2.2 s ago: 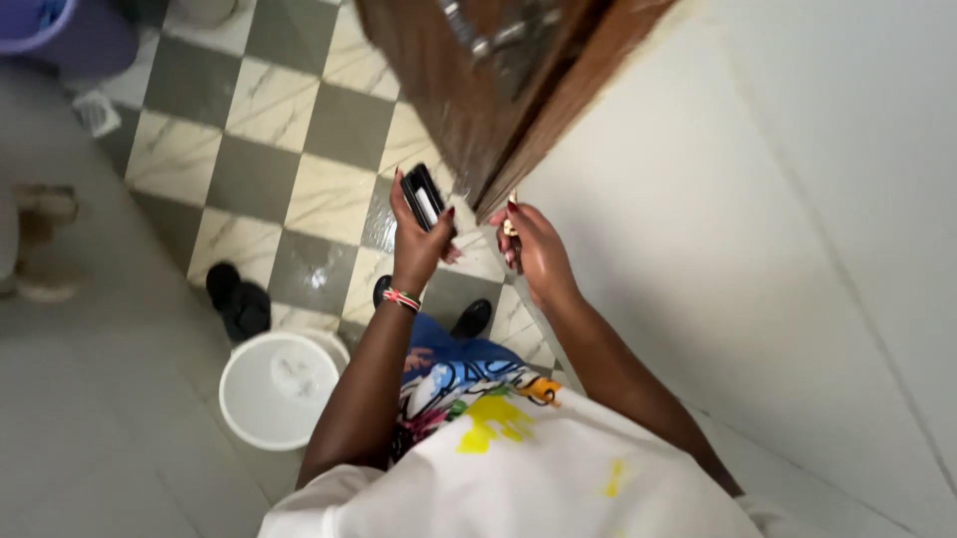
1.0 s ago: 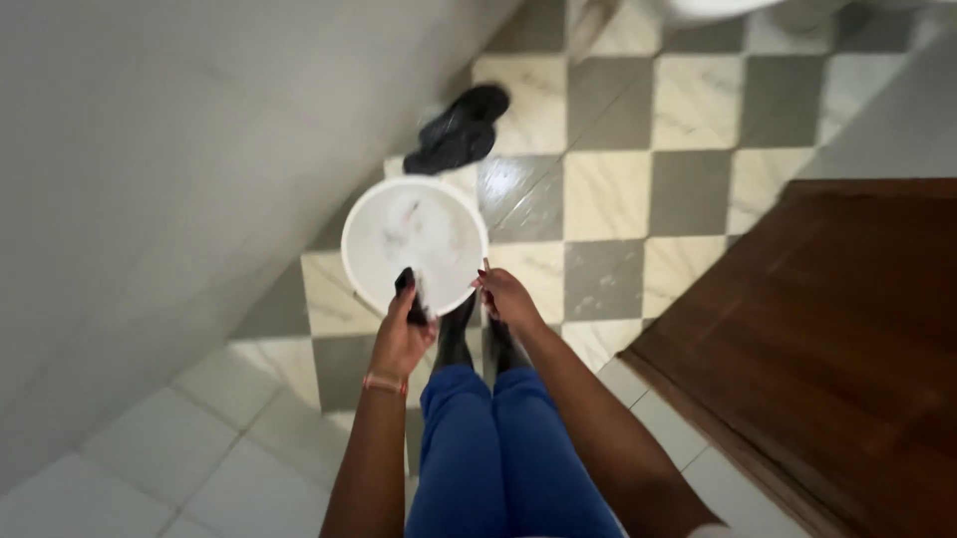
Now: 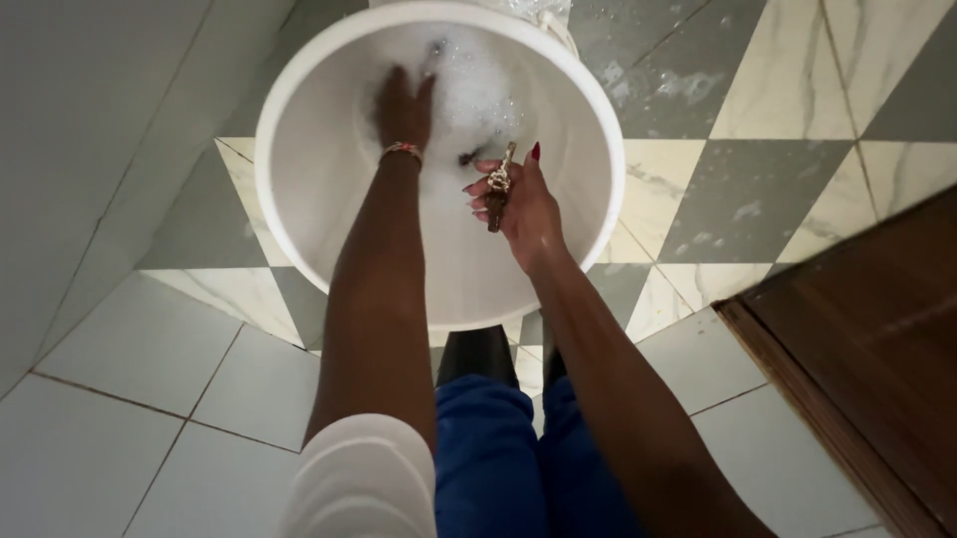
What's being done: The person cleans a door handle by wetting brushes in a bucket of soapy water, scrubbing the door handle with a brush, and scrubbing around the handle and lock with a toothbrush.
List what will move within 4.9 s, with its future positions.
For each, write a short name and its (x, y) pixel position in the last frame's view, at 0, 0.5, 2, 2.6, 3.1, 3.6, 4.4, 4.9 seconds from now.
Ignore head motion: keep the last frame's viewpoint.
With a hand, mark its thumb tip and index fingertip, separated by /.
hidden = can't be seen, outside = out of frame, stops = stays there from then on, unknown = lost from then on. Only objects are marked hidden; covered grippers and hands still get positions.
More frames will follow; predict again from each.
left hand: (431, 82)/(404, 72) (418, 124)/(420, 114) unknown

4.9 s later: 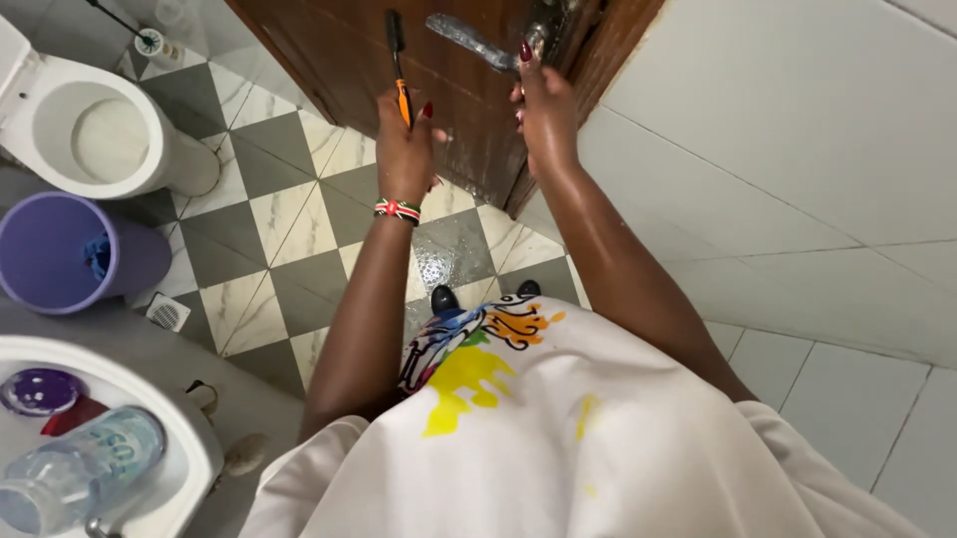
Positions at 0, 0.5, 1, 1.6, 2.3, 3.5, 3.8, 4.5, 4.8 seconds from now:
black and orange toothbrush: (402, 93) (438, 122) (448, 93) (444, 88) (464, 104) (469, 141) (475, 128) (480, 101) (499, 109)
bunch of metal keys: hidden hidden hidden (550, 68) (536, 65) (534, 62) (512, 83) (517, 80) (519, 78)
left hand: (423, 112)/(409, 90) (431, 110)/(456, 117) (440, 101)/(452, 119) (436, 94)/(455, 119) (455, 110)/(466, 133) (459, 155)/(473, 176) (477, 146)/(477, 136) (486, 120)/(494, 108) (501, 127)/(509, 119)
right hand: (527, 63)/(513, 84) (528, 67)/(516, 92) (531, 68)/(517, 88) (533, 67)/(525, 80) (522, 71)/(518, 93) (511, 63)/(518, 74) (505, 52)/(499, 72) stops

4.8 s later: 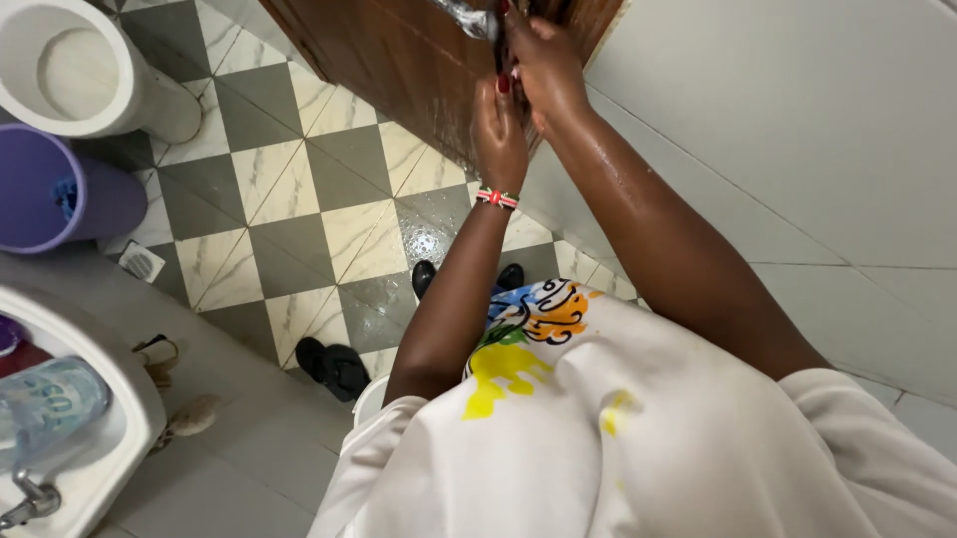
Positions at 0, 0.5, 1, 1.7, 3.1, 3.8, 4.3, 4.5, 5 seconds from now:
black and orange toothbrush: (502, 72) (455, 77) (443, 21) (506, 14) (514, 3) outside (513, 5) (501, 2) (495, 17)
bunch of metal keys: (526, 39) (531, 36) (547, 73) (568, 92) (563, 96) (566, 94) (561, 101) (563, 105) (569, 103)
left hand: (503, 91)/(511, 84) (456, 100)/(461, 94) (436, 21)/(405, 25) (502, 18)/outside outside outside outside outside (442, 3)/(484, 9)
right hand: (508, 9)/(506, 50) (508, 35)/(503, 51) (517, 81)/(512, 74) (536, 80)/(536, 74) (542, 80)/(539, 80) (543, 80)/(542, 78) (534, 78)/(541, 82) (533, 78)/(543, 79) (539, 78)/(550, 82)

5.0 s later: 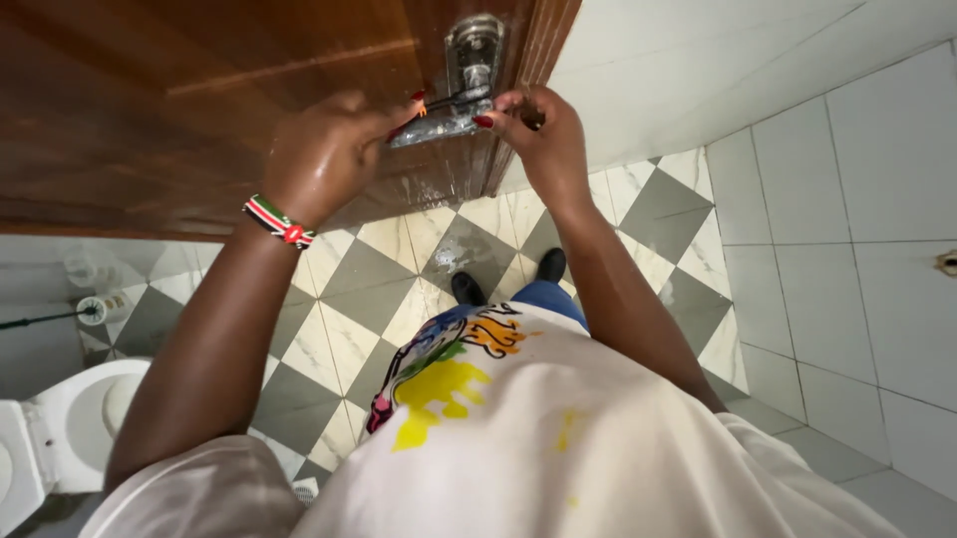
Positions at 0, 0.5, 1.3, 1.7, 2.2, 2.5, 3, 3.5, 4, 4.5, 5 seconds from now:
black and orange toothbrush: (425, 106) (430, 90) (456, 95) (441, 85) (453, 92) (449, 70) (440, 150) (508, 135) (477, 88) (465, 169) (443, 133)
bunch of metal keys: (529, 112) (535, 108) (531, 128) (533, 121) (535, 123) (534, 121) (562, 104) (589, 92) (659, 68) (616, 100) (601, 109)
left hand: (378, 132)/(412, 108) (393, 111)/(427, 83) (449, 85)/(418, 104) (428, 97)/(404, 98) (432, 98)/(410, 109) (426, 81)/(402, 90) (428, 181)/(422, 171) (508, 133)/(516, 131) (460, 84)/(484, 76) (482, 184)/(476, 180) (450, 143)/(442, 145)
right hand: (491, 115)/(500, 109) (493, 112)/(513, 98) (494, 121)/(501, 94) (498, 118)/(504, 87) (498, 119)/(500, 87) (502, 117)/(504, 88) (525, 91)/(521, 88) (553, 83)/(544, 88) (621, 68)/(614, 78) (588, 101)/(577, 111) (578, 117)/(571, 128)

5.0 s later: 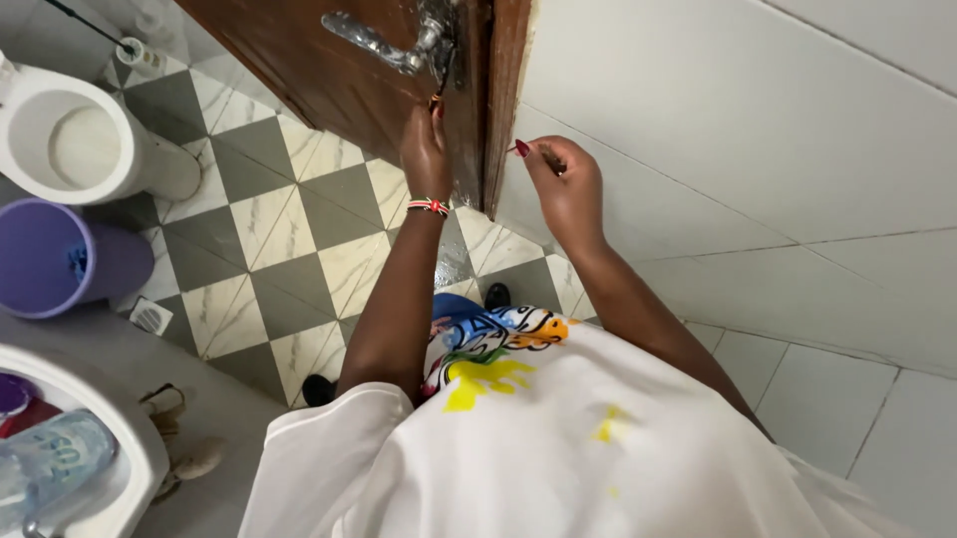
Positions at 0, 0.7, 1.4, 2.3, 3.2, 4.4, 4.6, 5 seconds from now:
black and orange toothbrush: (437, 97) (449, 110) (417, 103) (419, 147) (453, 86) (458, 43) (477, 73) (482, 63)
bunch of metal keys: (552, 160) (537, 156) (509, 136) (462, 90) (539, 113) (545, 108) stops
left hand: (435, 108)/(431, 107) (452, 119)/(459, 134) (416, 121)/(419, 124) (425, 167)/(434, 166) (458, 105)/(458, 94) (473, 77)/(485, 88) (483, 89)/(494, 95) (487, 82)/(495, 91)
right hand: (529, 152)/(522, 159) (512, 146)/(505, 147) (485, 130)/(479, 131) (442, 66)/(448, 85) (505, 95)/(496, 104) (513, 92)/(503, 103) (517, 85)/(505, 97) (520, 95)/(508, 103)

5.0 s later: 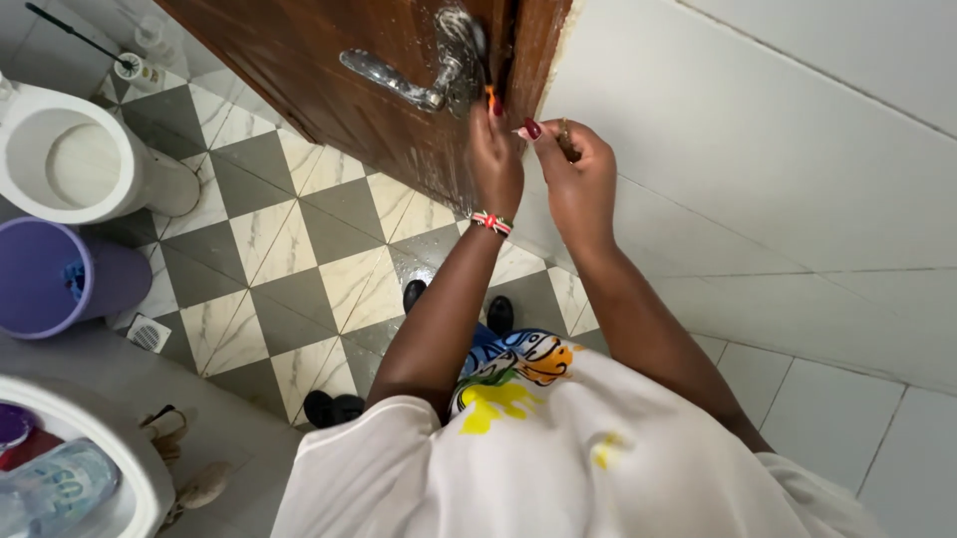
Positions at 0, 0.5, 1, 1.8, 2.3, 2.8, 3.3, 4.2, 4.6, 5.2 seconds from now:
black and orange toothbrush: (489, 91) (483, 116) (469, 115) (469, 148) (472, 147) (481, 142) (472, 145) (499, 150) (332, 160) (448, 57)
bunch of metal keys: (567, 142) (565, 159) (558, 160) (528, 177) (550, 176) (555, 183) (523, 174) (572, 152) (507, 121) (495, 128)
left hand: (495, 111)/(502, 117) (483, 129)/(488, 133) (467, 126)/(469, 122) (482, 153)/(500, 164) (484, 152)/(498, 166) (484, 156)/(497, 179) (481, 150)/(500, 161) (510, 157)/(529, 166) (338, 177)/(361, 181) (426, 55)/(400, 59)
right hand: (536, 131)/(523, 138) (539, 143)/(526, 149) (533, 146)/(521, 151) (503, 163)/(499, 170) (530, 163)/(524, 171) (530, 172)/(521, 181) (503, 156)/(495, 163) (558, 160)/(543, 165) (489, 115)/(480, 120) (479, 115)/(472, 146)

